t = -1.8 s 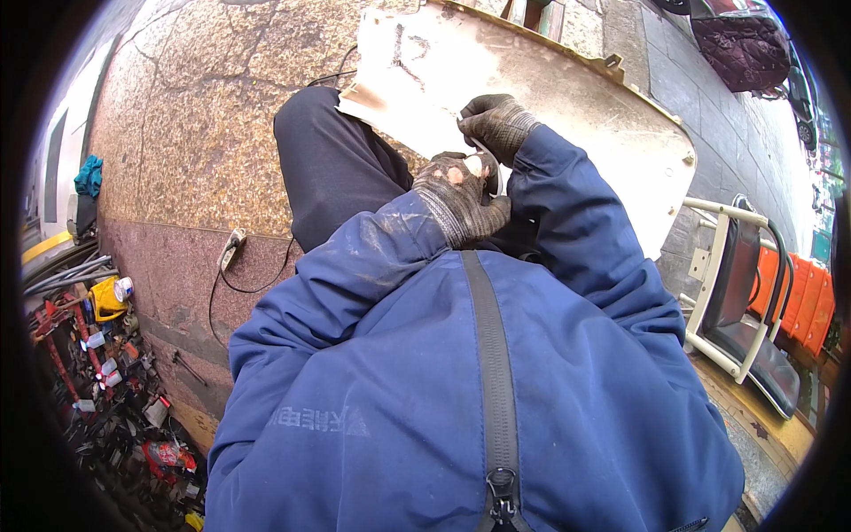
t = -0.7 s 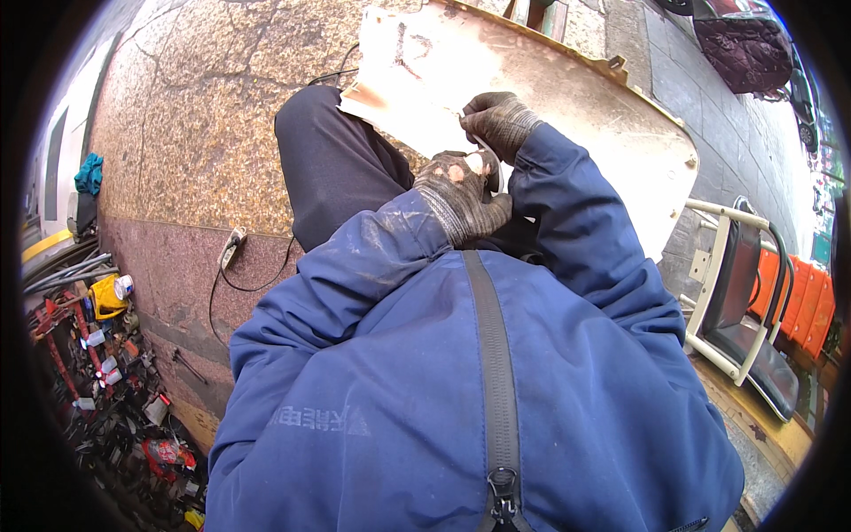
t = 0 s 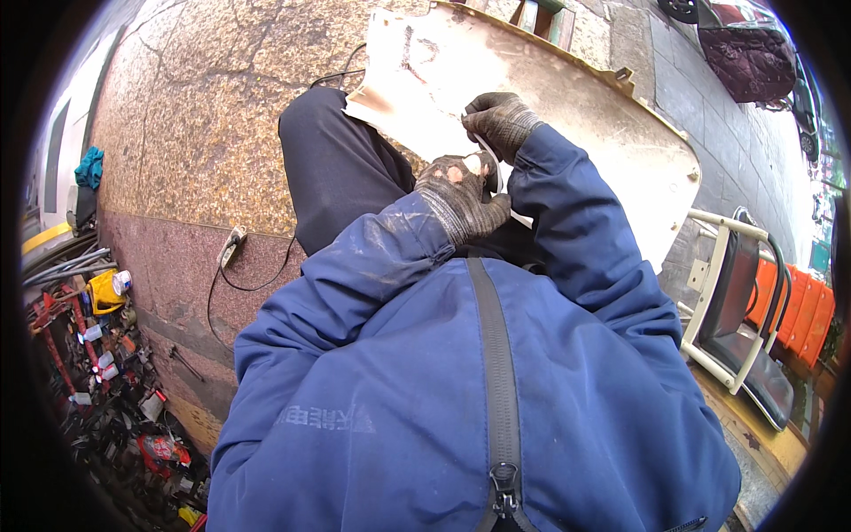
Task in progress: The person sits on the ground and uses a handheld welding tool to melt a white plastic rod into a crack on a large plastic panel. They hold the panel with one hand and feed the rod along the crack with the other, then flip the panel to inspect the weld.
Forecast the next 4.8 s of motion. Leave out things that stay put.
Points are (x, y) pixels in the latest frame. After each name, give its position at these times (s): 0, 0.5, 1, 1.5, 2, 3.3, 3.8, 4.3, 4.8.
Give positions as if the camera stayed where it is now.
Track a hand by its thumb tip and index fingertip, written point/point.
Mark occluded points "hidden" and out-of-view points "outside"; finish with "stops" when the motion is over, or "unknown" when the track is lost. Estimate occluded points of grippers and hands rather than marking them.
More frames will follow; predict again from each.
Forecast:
white plastic welding rod: (497, 164) (497, 163) (497, 163) (494, 159) (486, 155) (470, 150) (462, 147) (457, 145) (448, 145)
left hand: (497, 194)/(486, 188) (497, 197)/(484, 183) (497, 197)/(483, 181) (496, 191)/(481, 177) (488, 188)/(477, 169) (473, 164)/(461, 151) (465, 161)/(458, 147) (457, 156)/(454, 141) (447, 149)/(442, 136)
right hand: (463, 126)/(462, 123) (463, 123)/(462, 121) (465, 122)/(463, 120) (460, 111)/(458, 112) (458, 106)/(456, 106) (443, 97)/(441, 98) (439, 88)/(439, 92) (437, 85)/(436, 87) (450, 89)/(453, 107)

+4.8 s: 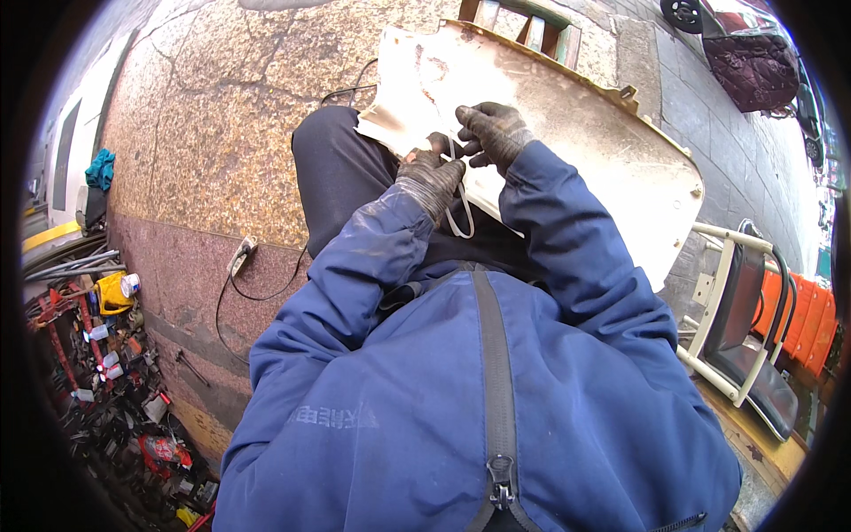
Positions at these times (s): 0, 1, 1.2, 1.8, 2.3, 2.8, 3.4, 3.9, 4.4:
large white plastic panel: (556, 126) (556, 126) (556, 126) (549, 146) (547, 149) (552, 150) (565, 149) (583, 140) (593, 138)
white plastic welding rod: (455, 162) (448, 169) (446, 171) (439, 167) (436, 163) (435, 154) (442, 148) (449, 141) (455, 141)
left hand: (453, 166)/(449, 153) (449, 165)/(450, 151) (446, 168)/(448, 154) (443, 166)/(443, 153) (438, 166)/(438, 150) (438, 153)/(440, 138) (447, 152)/(448, 139) (456, 142)/(452, 133) (460, 145)/(461, 133)
right hand: (457, 108)/(460, 125) (481, 193)/(485, 174) (589, 162)/(588, 144) (660, 136)/(666, 125) (663, 146)/(665, 144) (668, 152)/(670, 149) (688, 151)/(692, 148) (714, 134)/(719, 126) (719, 136)/(726, 132)

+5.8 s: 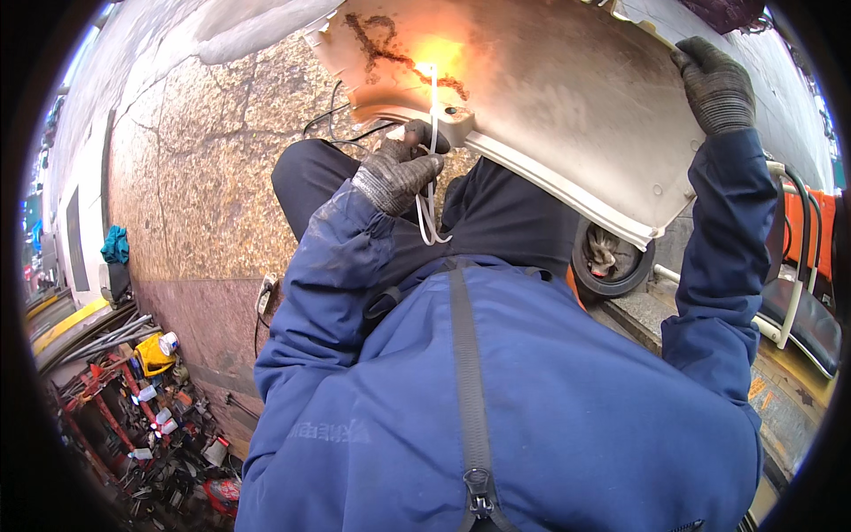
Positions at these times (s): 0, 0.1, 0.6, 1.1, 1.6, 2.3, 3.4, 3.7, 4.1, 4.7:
large white plastic panel: (532, 93) (533, 93) (527, 51) (529, 50) (529, 53) (537, 53) stops
white plastic welding rod: (432, 153) (436, 154) (432, 134) (425, 126) (421, 127) (419, 125) (422, 124) (423, 125) (426, 125) (436, 130)
left hand: (441, 163)/(439, 148) (444, 167)/(445, 150) (438, 149)/(439, 130) (432, 136)/(432, 120) (428, 138)/(425, 118) (425, 133)/(424, 114) (427, 134)/(425, 114) (429, 135)/(427, 115) (431, 136)/(428, 116) (443, 140)/(445, 123)
right hand: (677, 51)/(682, 44) (677, 50)/(685, 45) (682, 41)/(689, 38) (681, 46)/(690, 41) (684, 55)/(690, 46) (690, 57)/(698, 58) stops

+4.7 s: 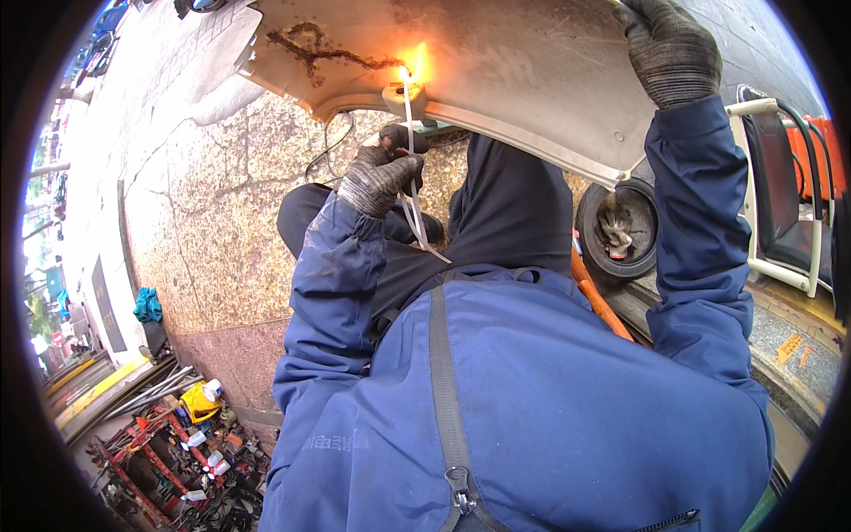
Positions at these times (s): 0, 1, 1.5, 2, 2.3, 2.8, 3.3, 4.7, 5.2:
white plastic welding rod: (411, 154) (415, 154) (418, 154) (419, 153) (419, 153) (414, 152) (399, 151) (387, 149) (387, 150)
left hand: (418, 162)/(418, 146) (422, 165)/(421, 145) (424, 162)/(426, 145) (426, 163)/(428, 146) (427, 163)/(429, 145) (420, 161)/(419, 144) (407, 157)/(406, 142) (394, 156)/(390, 140) (392, 157)/(390, 139)

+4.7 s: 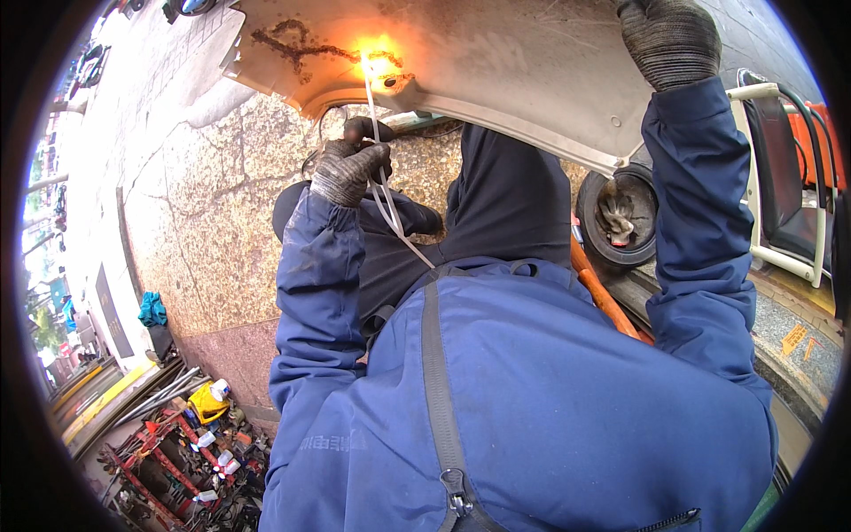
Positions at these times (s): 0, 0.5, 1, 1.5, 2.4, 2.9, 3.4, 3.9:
white plastic welding rod: (378, 145) (377, 146) (384, 146) (394, 157) (391, 157) (392, 145) stops
left hand: (384, 152)/(380, 135) (382, 152)/(380, 135) (392, 155)/(383, 139) (400, 170)/(398, 150) (401, 169)/(400, 151) (400, 152)/(393, 135) (398, 142)/(396, 126) (398, 140)/(398, 122)

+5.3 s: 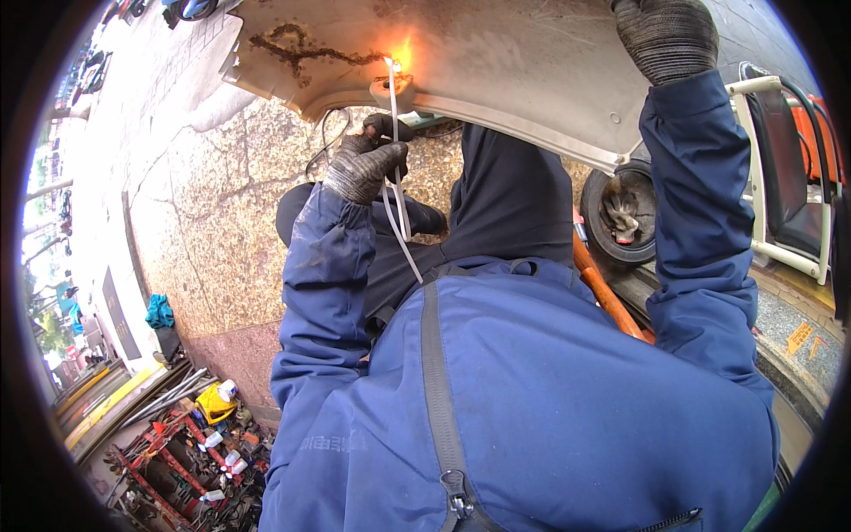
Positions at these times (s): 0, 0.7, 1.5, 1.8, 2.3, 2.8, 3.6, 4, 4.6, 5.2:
large white plastic panel: (468, 57) (469, 58) (461, 41) (456, 38) (454, 29) (456, 28) (458, 34) (459, 35) (465, 38) (476, 39)
white plastic welding rod: (396, 146) (394, 144) (392, 130) (391, 122) (393, 113) (381, 112) (366, 123) (364, 123) (367, 120) (375, 113)
left hand: (402, 152)/(394, 135) (399, 145)/(398, 128) (398, 130)/(392, 116) (398, 122)/(397, 109) (396, 115)/(400, 103) (386, 112)/(387, 101) (372, 111)/(370, 103) (370, 111)/(369, 100) (371, 106)/(369, 95) (379, 96)/(380, 86)

